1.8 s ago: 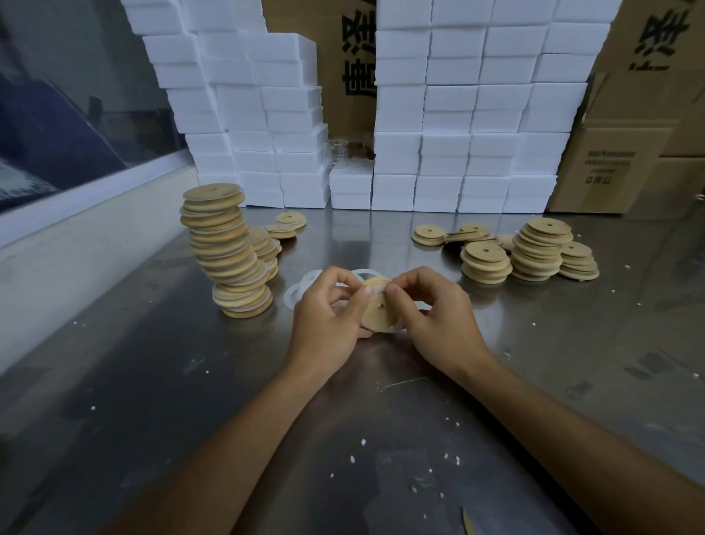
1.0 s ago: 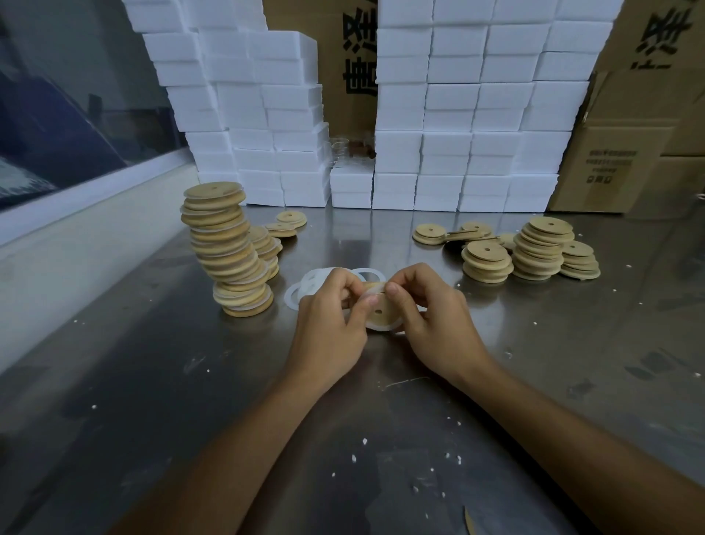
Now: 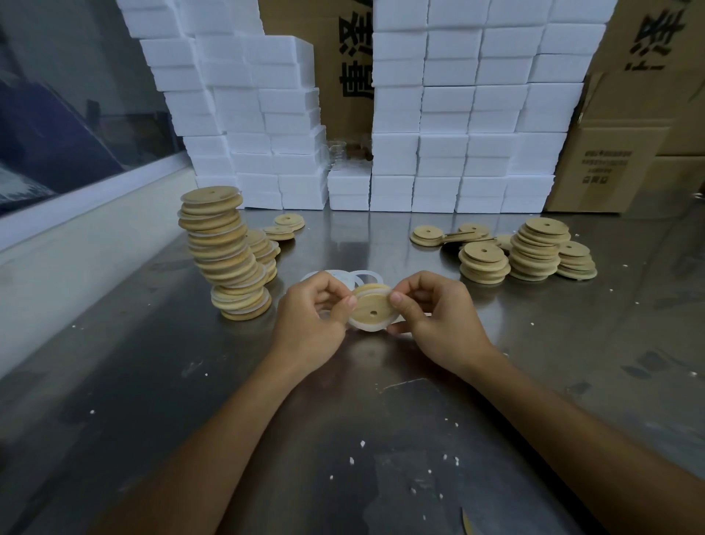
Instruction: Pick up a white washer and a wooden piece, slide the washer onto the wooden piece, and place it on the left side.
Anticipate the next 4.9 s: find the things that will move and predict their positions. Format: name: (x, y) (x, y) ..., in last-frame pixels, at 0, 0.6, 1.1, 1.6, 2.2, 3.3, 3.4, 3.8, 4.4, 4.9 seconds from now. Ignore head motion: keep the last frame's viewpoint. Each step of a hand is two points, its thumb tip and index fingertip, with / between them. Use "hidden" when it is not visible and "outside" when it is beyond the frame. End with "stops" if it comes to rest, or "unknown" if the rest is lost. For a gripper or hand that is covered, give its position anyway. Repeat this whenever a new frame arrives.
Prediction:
round wooden lid: (372, 308) (370, 308) (367, 306) (366, 298) (364, 292) (371, 295) (373, 296) (373, 294) (378, 299) (379, 300)
white ring washer: (372, 311) (370, 311) (367, 310) (366, 301) (364, 297) (371, 300) (373, 301) (373, 297) (378, 299) (378, 295)
left hand: (351, 299)/(350, 300) (358, 302)/(357, 299) (353, 300)/(346, 303) (346, 295)/(342, 298) (344, 294)/(340, 292) (352, 294)/(350, 295) (354, 294)/(351, 296) (354, 296)/(349, 296) (365, 293)/(368, 293) (362, 293)/(364, 292)
right hand: (390, 296)/(393, 301) (385, 300)/(390, 303) (388, 302)/(390, 303) (388, 297)/(391, 303) (385, 295)/(390, 294) (393, 289)/(395, 295) (398, 290)/(399, 296) (395, 290)/(397, 293) (398, 287)/(399, 293) (398, 284)/(396, 296)

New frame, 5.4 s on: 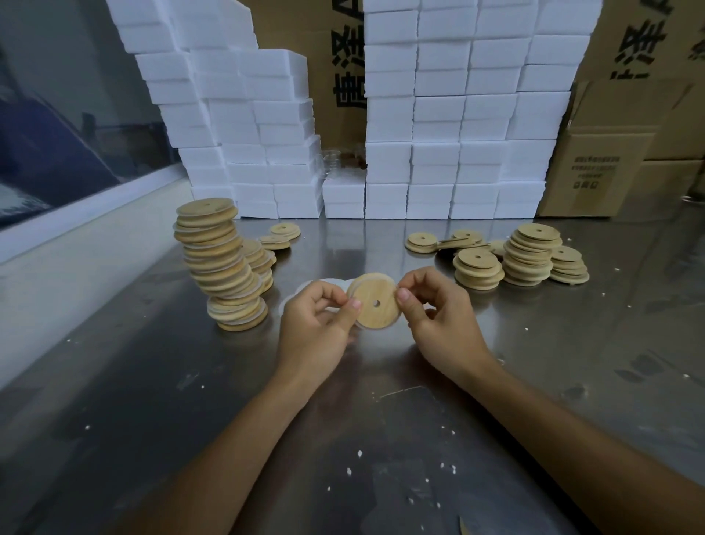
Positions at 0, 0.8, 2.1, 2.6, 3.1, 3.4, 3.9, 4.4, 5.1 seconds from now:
round wooden lid: (374, 301) (364, 315) (249, 352) stops
white ring washer: (373, 300) (364, 318) (249, 354) stops
round wooden lid: (477, 259) (477, 259) (477, 259) (474, 259) (471, 257) (426, 290) (394, 322) (378, 328) (376, 323)
left hand: (354, 302)/(346, 306) (356, 300)/(352, 295) (332, 322)/(341, 309) (344, 324)/(352, 334) (358, 323)/(381, 317) (360, 306)/(371, 316) (351, 293)/(364, 299) (350, 301)/(358, 308) (345, 305)/(348, 312)
right hand: (399, 292)/(399, 295) (382, 301)/(378, 295) (412, 289)/(410, 294) (448, 290)/(467, 250) (478, 267)/(476, 243) (413, 294)/(412, 287) (391, 289)/(384, 318) (376, 301)/(380, 309) (386, 302)/(386, 306)

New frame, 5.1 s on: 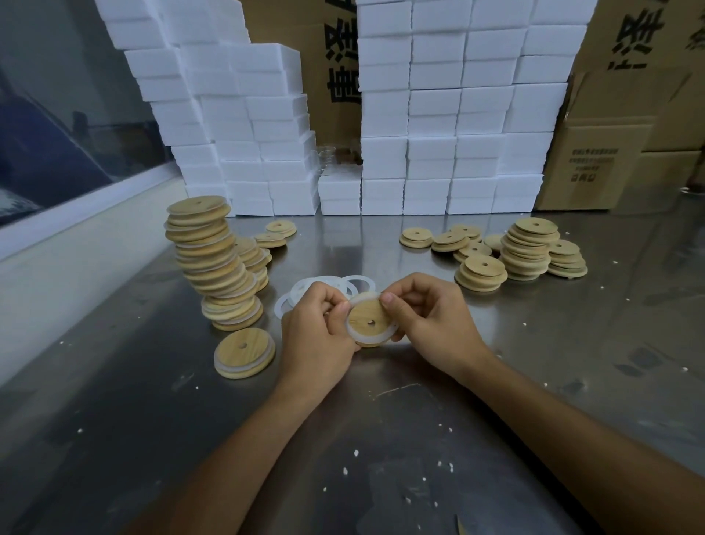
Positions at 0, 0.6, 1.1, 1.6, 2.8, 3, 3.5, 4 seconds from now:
left hand: (340, 302)/(343, 309) (348, 302)/(349, 308) (340, 304)/(339, 312) (356, 309)/(350, 313) (351, 311)/(345, 312) (353, 314)/(346, 312) (361, 307)/(356, 308) (361, 309)/(361, 306)
right hand: (382, 298)/(382, 302) (385, 300)/(387, 305) (382, 301)/(387, 305) (389, 303)/(381, 297) (393, 305)/(393, 309) (395, 305)/(394, 309) (376, 304)/(375, 300) (390, 295)/(390, 300)

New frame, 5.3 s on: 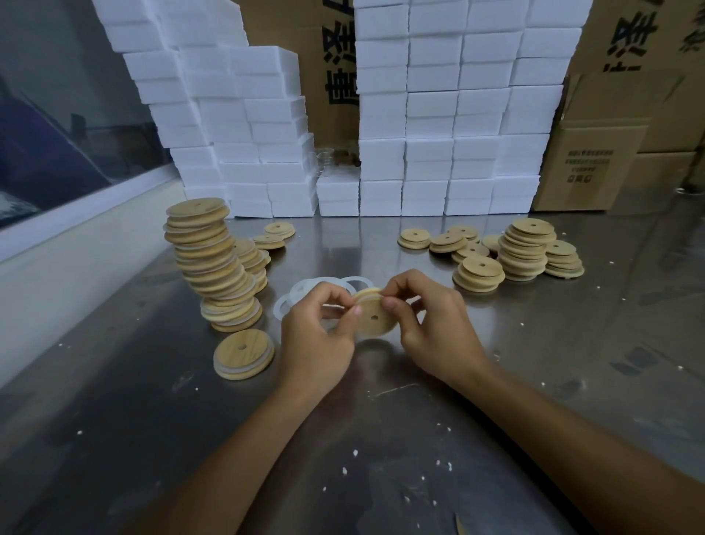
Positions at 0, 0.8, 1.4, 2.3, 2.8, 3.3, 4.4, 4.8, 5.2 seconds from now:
round wooden lid: (373, 312) (366, 302) (369, 303) (362, 281) (228, 347) stops
white ring washer: (373, 311) (366, 301) (369, 301) (359, 281) (227, 349) stops
round wooden lid: (480, 267) (480, 267) (480, 267) (480, 267) (480, 267) (480, 267) (474, 277) (409, 299) (375, 323)
white ring washer: hidden hidden hidden hidden hidden hidden (363, 311) (380, 307) (375, 313)
left hand: (358, 307)/(357, 307) (339, 302)/(340, 301) (349, 299)/(341, 303) (368, 319)/(374, 312) unknown
right hand: (387, 299)/(386, 300) (372, 298)/(384, 288) (380, 295)/(389, 284) (347, 303)/(367, 259) (218, 365)/(237, 337) (331, 272)/(343, 271) (456, 281)/(457, 274) (416, 294)/(399, 293) (380, 287)/(379, 302)

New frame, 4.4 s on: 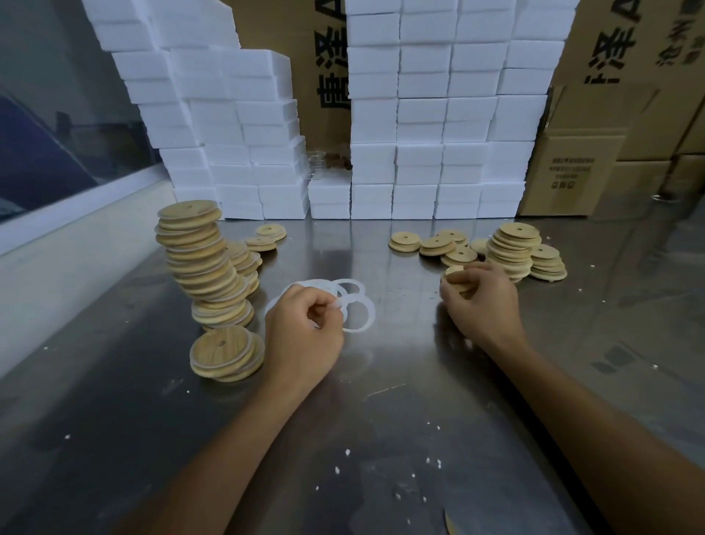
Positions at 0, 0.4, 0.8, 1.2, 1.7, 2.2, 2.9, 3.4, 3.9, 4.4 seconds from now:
round wooden lid: (463, 280) (400, 301) (366, 324) (357, 318) (356, 319) (357, 320) (353, 315) (353, 320) (352, 320) (355, 316)
white ring washer: (355, 313) (371, 309) (367, 315) (360, 309) (360, 312) (361, 315) (354, 317) stops
left hand: (329, 306)/(337, 309) (345, 297)/(353, 304) (342, 306)/(349, 312) (336, 305)/(340, 308) (330, 310)/(335, 313) (331, 318)/(340, 319) (338, 308)/(337, 306) (339, 311)/(341, 305) (336, 314)/(335, 313) (344, 309)/(347, 306)
right hand: (445, 284)/(446, 277) (407, 296)/(390, 295) (371, 289)/(370, 304) (372, 292)/(367, 299) (371, 297)/(370, 302) (376, 311)/(376, 317) (369, 307)/(364, 301) (374, 302)/(374, 305) (375, 314)/(375, 316) (369, 306)/(362, 302)

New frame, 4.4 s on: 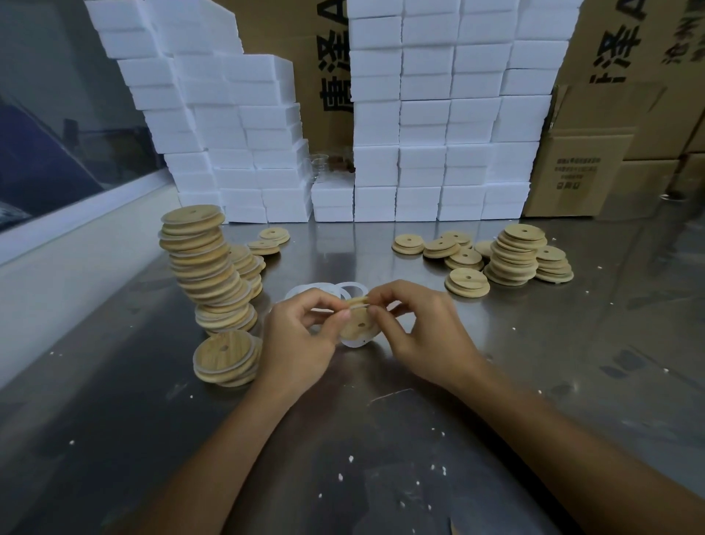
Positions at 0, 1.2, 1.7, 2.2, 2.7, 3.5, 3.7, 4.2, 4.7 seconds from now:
white ring washer: (358, 327) (367, 316) (362, 321) (363, 311) (369, 315) (356, 315) stops
left hand: (347, 313)/(350, 310) (350, 316)/(345, 314) (351, 315)/(349, 312) (352, 310)/(348, 308) (355, 320)/(347, 316) (345, 305)/(347, 303) (344, 304)/(346, 303) (340, 305)/(345, 304) (335, 300)/(333, 304)
right hand: (372, 310)/(365, 305) (383, 296)/(383, 301) (378, 303)/(378, 305) (381, 293)/(377, 290) (390, 289)/(387, 296) (368, 302)/(368, 298) (375, 298)/(370, 297) (374, 304)/(369, 302) (377, 303)/(375, 306)

